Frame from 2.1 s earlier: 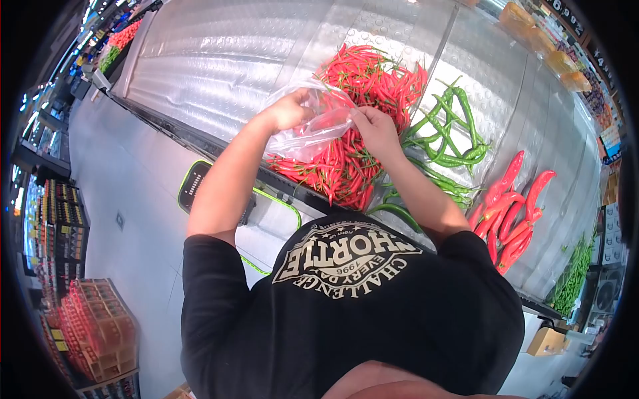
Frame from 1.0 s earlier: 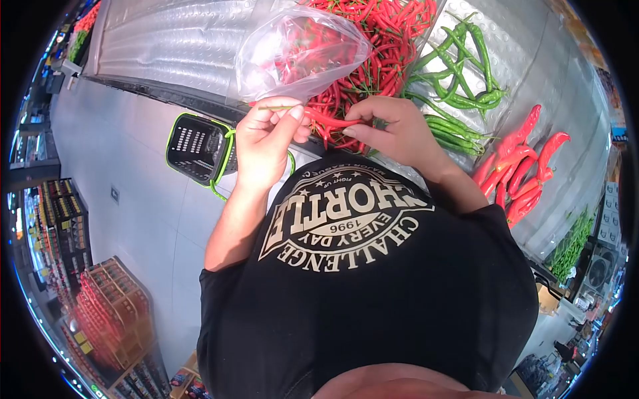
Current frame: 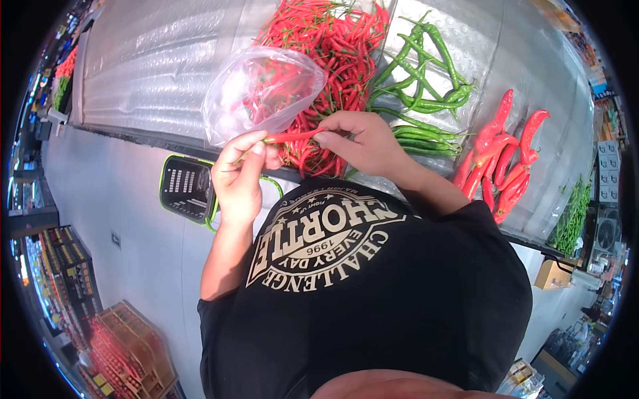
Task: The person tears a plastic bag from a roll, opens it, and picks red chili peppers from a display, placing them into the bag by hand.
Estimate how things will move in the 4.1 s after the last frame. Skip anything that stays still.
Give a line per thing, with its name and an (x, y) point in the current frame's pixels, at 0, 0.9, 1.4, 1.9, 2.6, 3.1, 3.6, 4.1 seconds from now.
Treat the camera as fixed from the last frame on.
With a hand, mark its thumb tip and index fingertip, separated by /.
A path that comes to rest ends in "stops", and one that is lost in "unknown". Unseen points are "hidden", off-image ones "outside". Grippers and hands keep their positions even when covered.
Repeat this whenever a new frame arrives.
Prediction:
small red chili pepper: hidden hidden hidden hidden (329, 111) (300, 130) (301, 124) (325, 73)
left hand: (259, 146)/(263, 133) (293, 163)/(294, 138) (293, 165)/(296, 147) (301, 165)/(307, 148) (281, 147)/(275, 119) (270, 147)/(271, 138) (267, 146)/(267, 137) (263, 148)/(258, 132)
right hand: (324, 140)/(321, 136) (346, 44)/(351, 29) (329, 42)/(332, 36) (322, 46)/(317, 33) (344, 110)/(332, 99) (332, 126)/(328, 120) (333, 121)/(330, 116) (322, 73)/(317, 59)

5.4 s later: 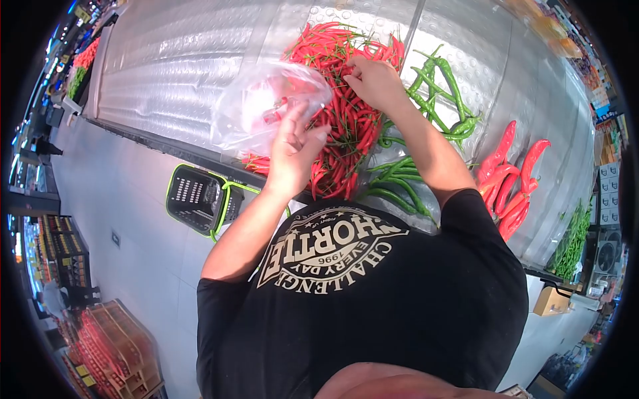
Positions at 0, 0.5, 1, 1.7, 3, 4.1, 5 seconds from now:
clear plastic bag: (270, 106) (279, 118) stops
small red chili pepper: hidden hidden (350, 70) (328, 148) hidden hidden hidden
small red chili pepper: hidden hidden hidden hidden hidden (321, 156) (310, 149)
left hand: (323, 135)/(305, 102) (333, 162)/(326, 128) (310, 158)/(315, 139) (300, 160)/(301, 150) (294, 170)/(281, 146) (289, 153)/(297, 151) (297, 163)/(289, 144)
right hand: (350, 77)/(351, 66) (344, 67)/(349, 64) (367, 70)/(363, 65) (342, 156)/(335, 147) (355, 52)/(358, 41) (355, 139)/(348, 143) (352, 158)/(351, 152)

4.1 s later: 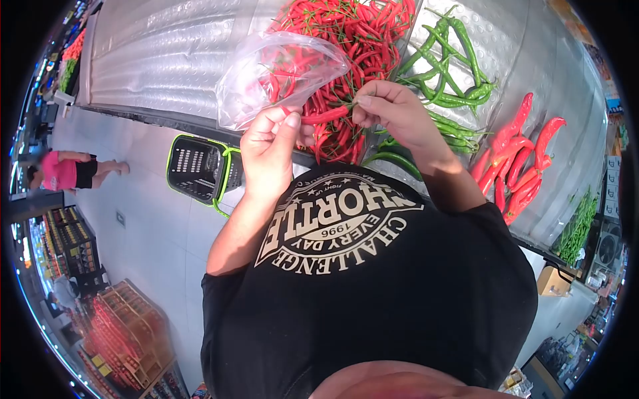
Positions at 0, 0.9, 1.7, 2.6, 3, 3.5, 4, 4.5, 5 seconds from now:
small red chili pepper: (326, 117) (312, 109) (320, 100) hidden hidden hidden hidden hidden hidden
small red chili pepper: hidden hidden hidden hidden outside (328, 106) (337, 120) (340, 81) hidden
left hand: (288, 115)/(297, 112) (297, 125)/(288, 105) (294, 125)/(289, 113) (293, 129)/(292, 122) (294, 129)/(295, 120) (307, 125)/(309, 110) (318, 137)/(314, 127) (318, 134)/(306, 125) (323, 143)/(320, 136)
right hand: (363, 98)/(355, 102) (361, 119)/(359, 113) (360, 96)/(358, 92) outside outside (355, 104)/(350, 97) (364, 103)/(361, 99) (380, 76)/(374, 69) (383, 9)/outside

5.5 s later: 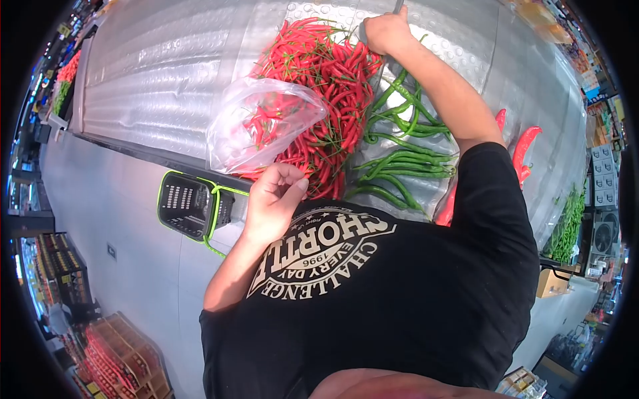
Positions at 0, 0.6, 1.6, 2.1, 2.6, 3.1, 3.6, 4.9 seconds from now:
small red chili pepper: hidden (356, 32) (312, 155) (317, 161) (317, 163) (314, 114) hidden hidden
left hand: (305, 183)/(301, 179) (301, 178)/(302, 170) (297, 174)/(300, 170) (300, 179)/(294, 168) (298, 181)/(293, 171) (282, 176)/(247, 152) (284, 180)/(261, 156) (278, 168)/(283, 163)
right hand: (377, 38)/(377, 33) (357, 35)/(349, 27) (333, 147)/(325, 139) (339, 145)/(330, 138) (338, 147)/(328, 141) (344, 100)/(335, 100) (310, 51)/(313, 37) (315, 166)/(315, 165)

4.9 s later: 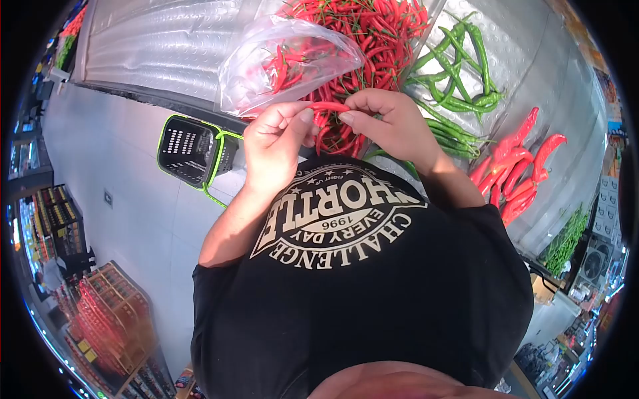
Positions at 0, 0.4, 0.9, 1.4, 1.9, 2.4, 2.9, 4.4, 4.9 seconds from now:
small red chili pepper: (327, 107) (336, 110) (335, 122) hidden hidden hidden hidden hidden hidden
small red chili pepper: hidden hidden hidden hidden hidden outside (382, 17) (311, 70) hidden
left hand: (306, 114)/(312, 110) (312, 117)/(315, 103) (310, 115)/(308, 100) (300, 117)/(301, 102) (302, 120)/(305, 108) (303, 120)/(306, 108) (305, 114)/(308, 100) (275, 103)/(287, 105) (284, 110)/(290, 113)
right hand: (349, 119)/(347, 118) (362, 115)/(361, 118) (367, 120)/(362, 122) (344, 28)/(348, 17) (367, 0)/outside outside (391, 13)/(390, 16) (354, 73)/(353, 81) outside

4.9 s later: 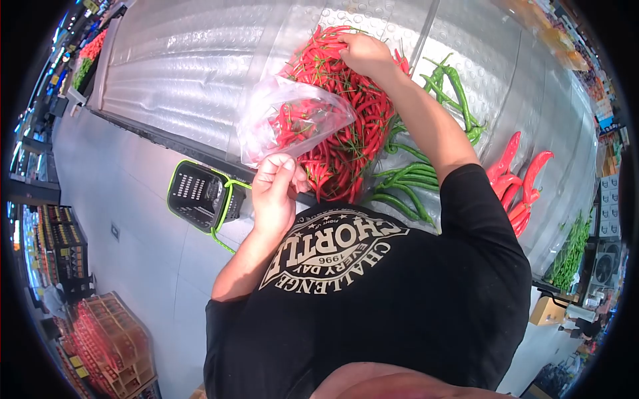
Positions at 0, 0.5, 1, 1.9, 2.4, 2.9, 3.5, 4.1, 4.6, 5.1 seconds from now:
small red chili pepper: hidden hidden (359, 33) (328, 150) (328, 150) (327, 150) (312, 113) hidden hidden hidden
small orange-red chili pepper: hidden hidden hidden hidden hidden hidden hidden hidden (352, 41) (334, 162)
left hand: (287, 161)/(292, 163) (299, 160)/(303, 161) (295, 160)/(298, 160) (308, 162)/(310, 150) (307, 167)/(307, 153) (307, 166)/(307, 154) (304, 165)/(304, 157) (301, 167)/(304, 160) (302, 166)/(305, 159) (303, 160)/(304, 140)
right hand: (346, 47)/(343, 43) (348, 52)/(351, 53) (363, 28)/(364, 30) (348, 153)/(348, 147) (351, 155)/(348, 148) (350, 157)/(346, 148) (328, 114)/(327, 105) (357, 51)/(362, 53) (381, 42)/(383, 44) (366, 145)/(367, 154)

